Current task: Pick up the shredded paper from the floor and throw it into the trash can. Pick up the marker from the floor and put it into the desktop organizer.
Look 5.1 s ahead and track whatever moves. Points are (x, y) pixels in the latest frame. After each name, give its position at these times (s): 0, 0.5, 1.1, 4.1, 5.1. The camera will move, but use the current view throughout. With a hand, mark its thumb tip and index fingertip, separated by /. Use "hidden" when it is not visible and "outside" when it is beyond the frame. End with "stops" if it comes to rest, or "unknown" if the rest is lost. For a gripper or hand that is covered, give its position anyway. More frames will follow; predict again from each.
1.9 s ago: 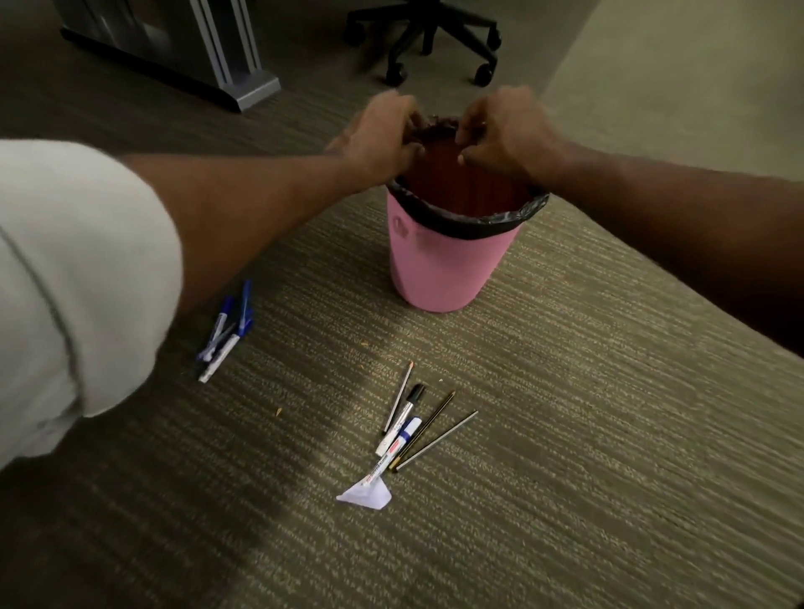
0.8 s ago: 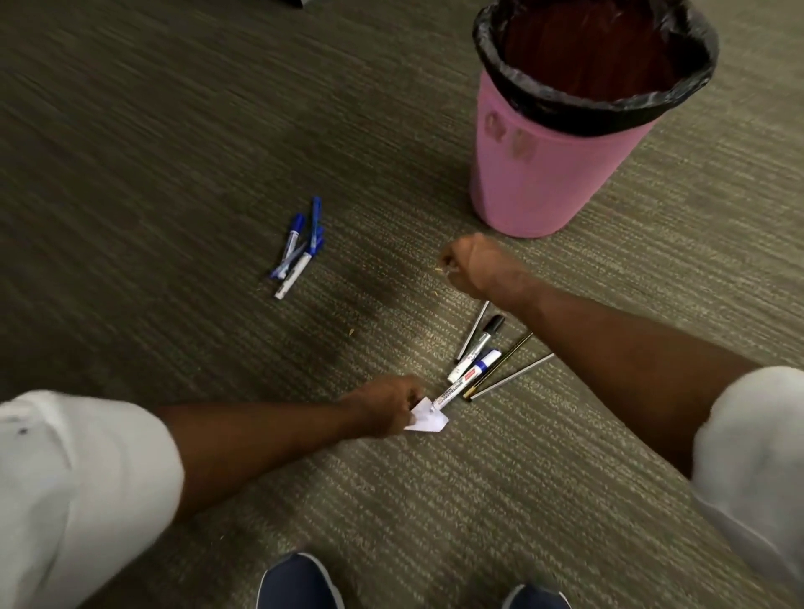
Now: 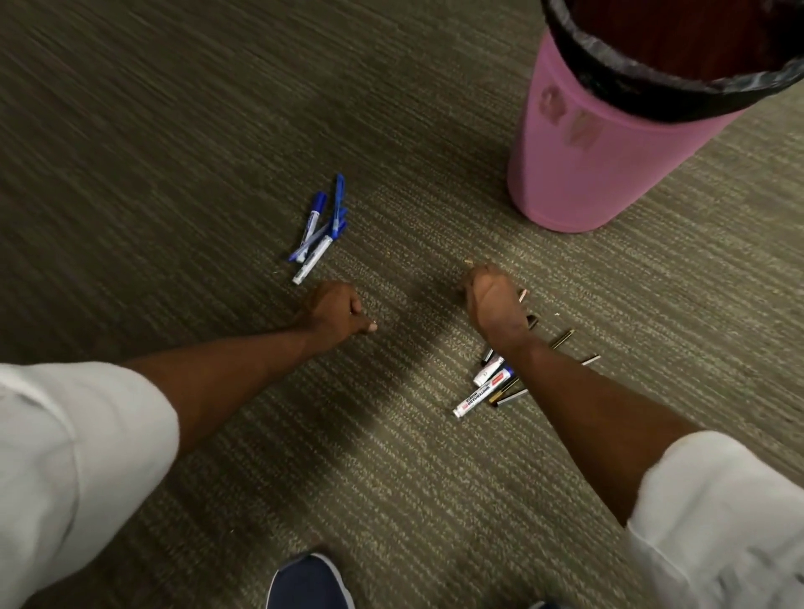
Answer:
folded white paper scrap: (394, 351) (360, 310) hidden hidden hidden
left hand: (375, 328)/(355, 318) (374, 319)/(368, 319) (385, 244)/(387, 243) unknown
right hand: (476, 288)/(471, 290) (482, 263)/(474, 261) (478, 259)/(474, 256) unknown

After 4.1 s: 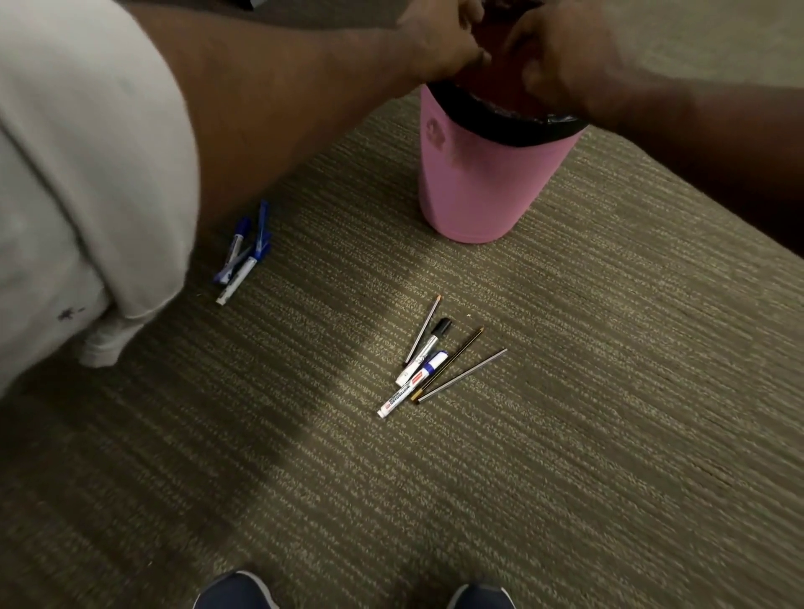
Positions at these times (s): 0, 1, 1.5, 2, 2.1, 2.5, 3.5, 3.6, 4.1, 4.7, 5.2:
pair of blue-capped markers: (237, 262) (237, 262) (238, 263) (246, 259) (245, 259) (236, 263) (332, 263) (331, 264) (323, 250) (193, 57) hidden
black-capped and blue-capped marker pair: (418, 368) (418, 368) (418, 368) (412, 363) (412, 363) (418, 355) (378, 264) (383, 267) (384, 266) (326, 139) hidden

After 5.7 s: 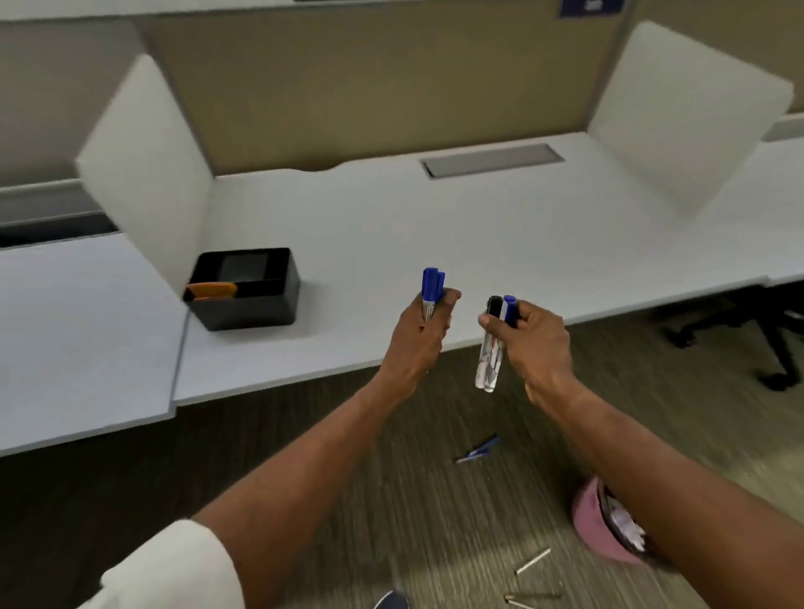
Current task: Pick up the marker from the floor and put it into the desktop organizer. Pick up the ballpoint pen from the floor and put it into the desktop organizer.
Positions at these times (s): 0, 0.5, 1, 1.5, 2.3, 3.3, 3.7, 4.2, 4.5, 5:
pair of blue-capped markers: (430, 301) (251, 235) (258, 210) (268, 238) (275, 247) stops
black-capped and blue-capped marker pair: (495, 342) (294, 241) (285, 222) (290, 238) (286, 247) stops
left hand: (454, 291)/(457, 304) (239, 211)/(257, 217) (252, 189)/(260, 189) (266, 219)/(271, 220) (274, 226)/(277, 223) (472, 331)/(453, 291) (568, 432)/(550, 385) (524, 485)/(516, 450) (501, 473)/(496, 454) (484, 452)/(484, 435)
right hand: (481, 313)/(492, 299) (270, 220)/(279, 211) (273, 205)/(282, 199) (279, 224)/(287, 218) (294, 231)/(301, 226) (505, 350)/(520, 329) (602, 460)/(619, 443) (577, 529)/(592, 522) (535, 509)/(545, 501) (485, 477)/(491, 472)

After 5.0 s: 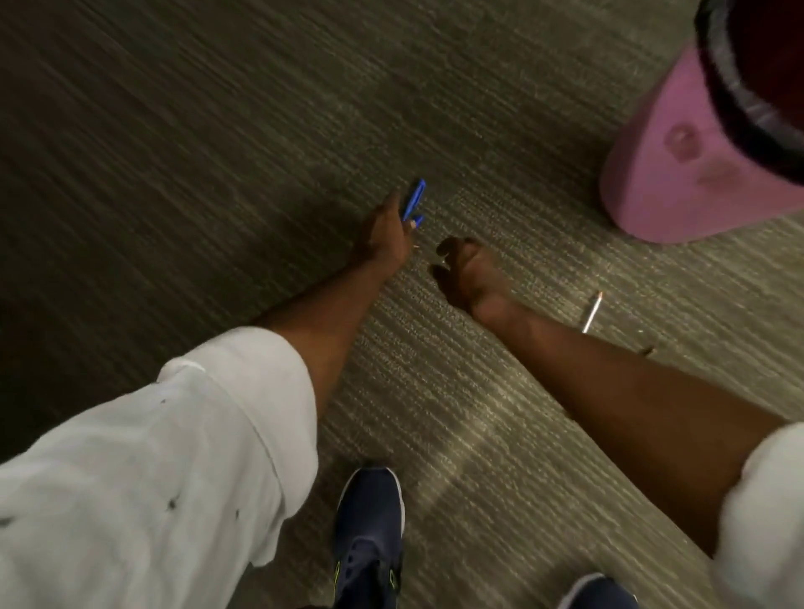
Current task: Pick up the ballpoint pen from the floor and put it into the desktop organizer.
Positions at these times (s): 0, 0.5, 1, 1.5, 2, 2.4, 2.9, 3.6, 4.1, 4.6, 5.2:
blue ballpoint pen: (412, 205) (403, 207) (412, 242) (449, 177) hidden hidden hidden hidden hidden hidden hidden
blue ballpoint pen: (416, 224) (400, 264) (443, 252) (466, 168) hidden hidden hidden hidden hidden hidden hidden
left hand: (411, 222)/(394, 192) (402, 224)/(397, 186) (412, 248)/(402, 208) (471, 154)/(445, 127) unknown
right hand: (435, 266)/(443, 249) (400, 245)/(405, 237) (443, 239)/(443, 219) (473, 124)/(466, 98) unknown

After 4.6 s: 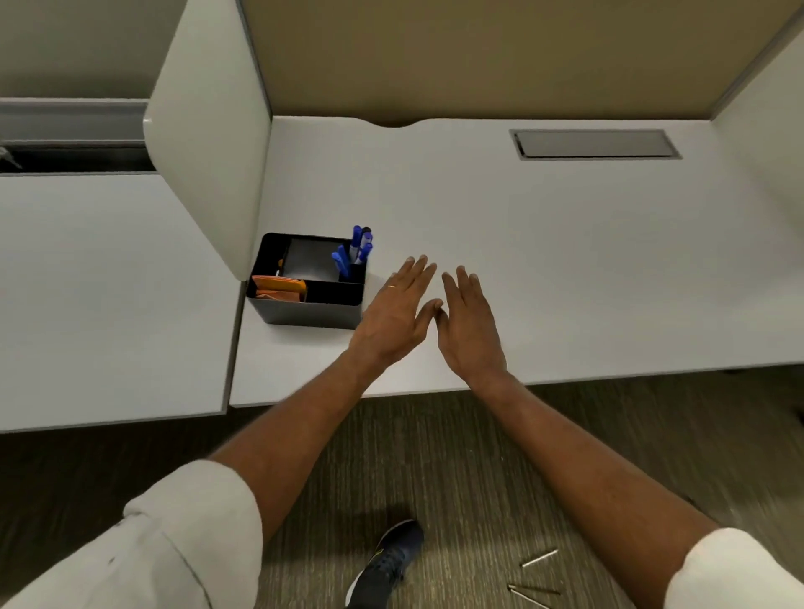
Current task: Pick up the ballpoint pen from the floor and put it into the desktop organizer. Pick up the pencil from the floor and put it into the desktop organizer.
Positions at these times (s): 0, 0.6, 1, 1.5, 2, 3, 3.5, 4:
silver striped pencil: (539, 558) (539, 558) (539, 558) (539, 558) (539, 558) (546, 566) (545, 580) (612, 581)
pair of dark and silver pencils: (533, 593) (533, 593) (533, 593) (533, 593) (533, 593) (537, 604) (543, 589) (608, 590)
left hand: (436, 299)/(430, 262) (584, 378)/(582, 338) (679, 514)/(685, 478) outside/(679, 592) (584, 601)/(588, 578) (534, 572)/(546, 564) (538, 586)/(546, 578) (599, 588)/(601, 579)
right hand: (441, 310)/(451, 276) (623, 398)/(649, 368) (691, 569)/(740, 542) outside outside (546, 608)/outside (548, 586)/(545, 580) (607, 579)/(604, 579)

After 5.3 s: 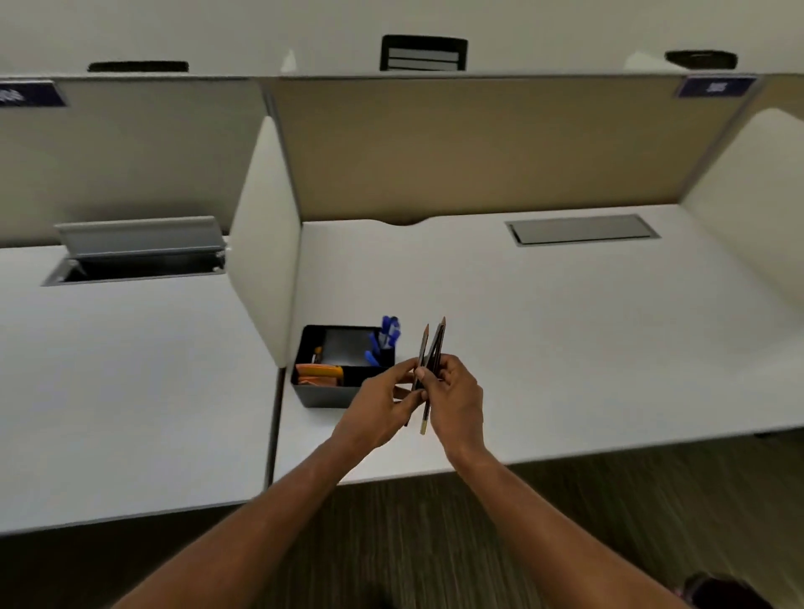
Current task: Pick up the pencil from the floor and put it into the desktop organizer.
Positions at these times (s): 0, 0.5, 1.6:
silver striped pencil: (420, 364) (348, 335) (388, 352)
pair of dark and silver pencils: (433, 372) (366, 334) (394, 352)
left hand: (428, 390)/(427, 357) (368, 366)/(365, 344) (384, 375)/(388, 359)
right hand: (424, 368)/(422, 362) (364, 344)/(361, 333) (389, 374)/(390, 357)

